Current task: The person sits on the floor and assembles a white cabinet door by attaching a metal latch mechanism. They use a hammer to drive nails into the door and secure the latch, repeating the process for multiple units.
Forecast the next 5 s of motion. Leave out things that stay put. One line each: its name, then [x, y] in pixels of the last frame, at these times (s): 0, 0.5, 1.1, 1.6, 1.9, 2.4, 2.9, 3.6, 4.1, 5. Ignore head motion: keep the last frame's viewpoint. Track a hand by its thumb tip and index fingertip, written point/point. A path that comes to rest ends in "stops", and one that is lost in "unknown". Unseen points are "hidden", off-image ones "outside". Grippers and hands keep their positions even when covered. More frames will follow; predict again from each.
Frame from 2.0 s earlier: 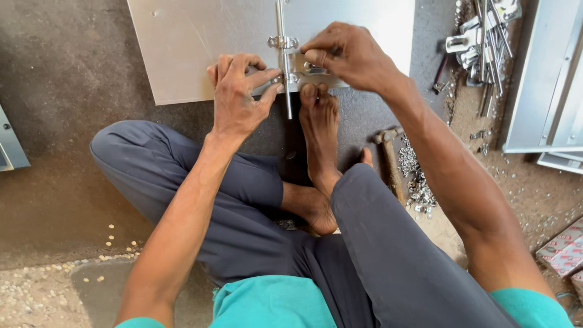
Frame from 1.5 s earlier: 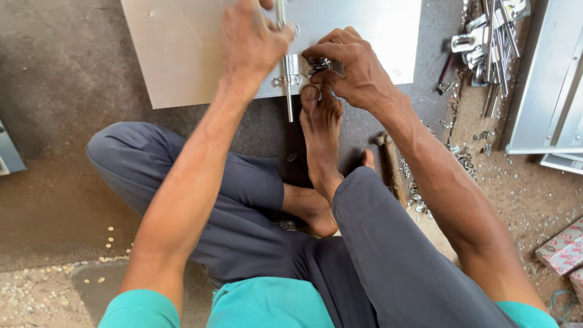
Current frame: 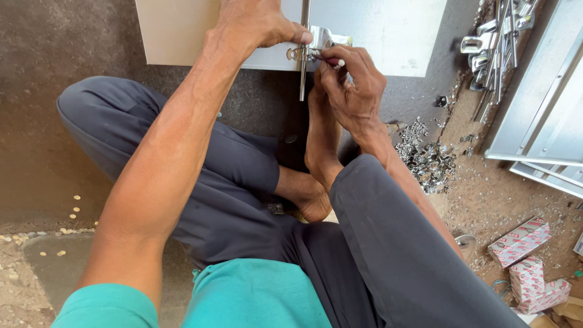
metal sliding latch bolt: [305, 38] [304, 41] [302, 40] [305, 39] [305, 38] [305, 40] [307, 40] [311, 63] [309, 70] [251, 83]
dark red marker pen: [330, 61] [319, 61] [345, 8] [354, 20] [358, 26] [365, 36] [349, 46] [357, 56] [356, 44] [383, 92]
left hand: [308, 40]/[276, 30] [308, 40]/[277, 29] [310, 44]/[276, 20] [312, 44]/[278, 16] [310, 41]/[277, 18] [307, 39]/outside outside/[290, 2] [333, 57]/[335, 32] [329, 55]/[334, 33] [276, 115]/[294, 93]
right hand: [324, 62]/[325, 50] [314, 62]/[311, 54] [337, 17]/[336, 10] outside outside [370, 29]/[361, 39] [351, 58]/[346, 48] [350, 63]/[349, 50] [353, 51]/[355, 42] [376, 90]/[382, 83]

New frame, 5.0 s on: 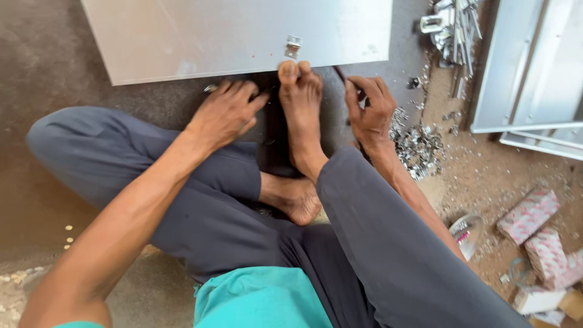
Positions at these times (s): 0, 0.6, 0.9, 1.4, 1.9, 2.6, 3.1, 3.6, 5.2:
white metal cabinet door panel: [241, 32] [241, 32] [249, 32] [286, 71] [299, 84] stops
metal sliding latch bolt: [213, 88] [231, 116] stops
small metal latch catch: [292, 46] [386, 67] [384, 66] [380, 63] hidden hidden hidden hidden hidden
dark red marker pen: [343, 77] [377, 67] stops
wooden-handled hammer: [365, 145] [365, 145] [365, 145] [365, 145] [365, 145] [365, 119] [398, 104] [472, 135] [430, 136]
metal punch: hidden hidden hidden hidden hidden [264, 42] [277, 42] [289, 42] [308, 52]
left hand: [251, 118]/[264, 94] [190, 77]/[205, 86] [170, 29]/[190, 43] [218, 68]/[231, 77] [245, 124]/[234, 134] [277, 46]/[280, 38] unknown
right hand: [341, 78]/[346, 71] [382, 61]/[388, 53] [397, 37]/[387, 40] [407, 46]/[410, 64] [345, 80]/[356, 65] [365, 154]/[374, 133] [401, 154]/[396, 131] [428, 165]/[423, 141] [414, 169]/[415, 147]

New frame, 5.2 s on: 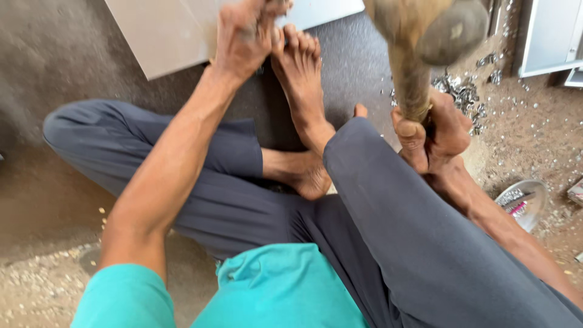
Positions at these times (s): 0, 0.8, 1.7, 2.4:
wooden-handled hammer: [412, 68] [368, 38] [401, 61] [374, 56]
metal punch: [276, 7] outside hidden hidden
right hand: [400, 113]/[403, 87] [379, 91]/[381, 80] [412, 96]/[408, 85] [414, 109]/[408, 97]

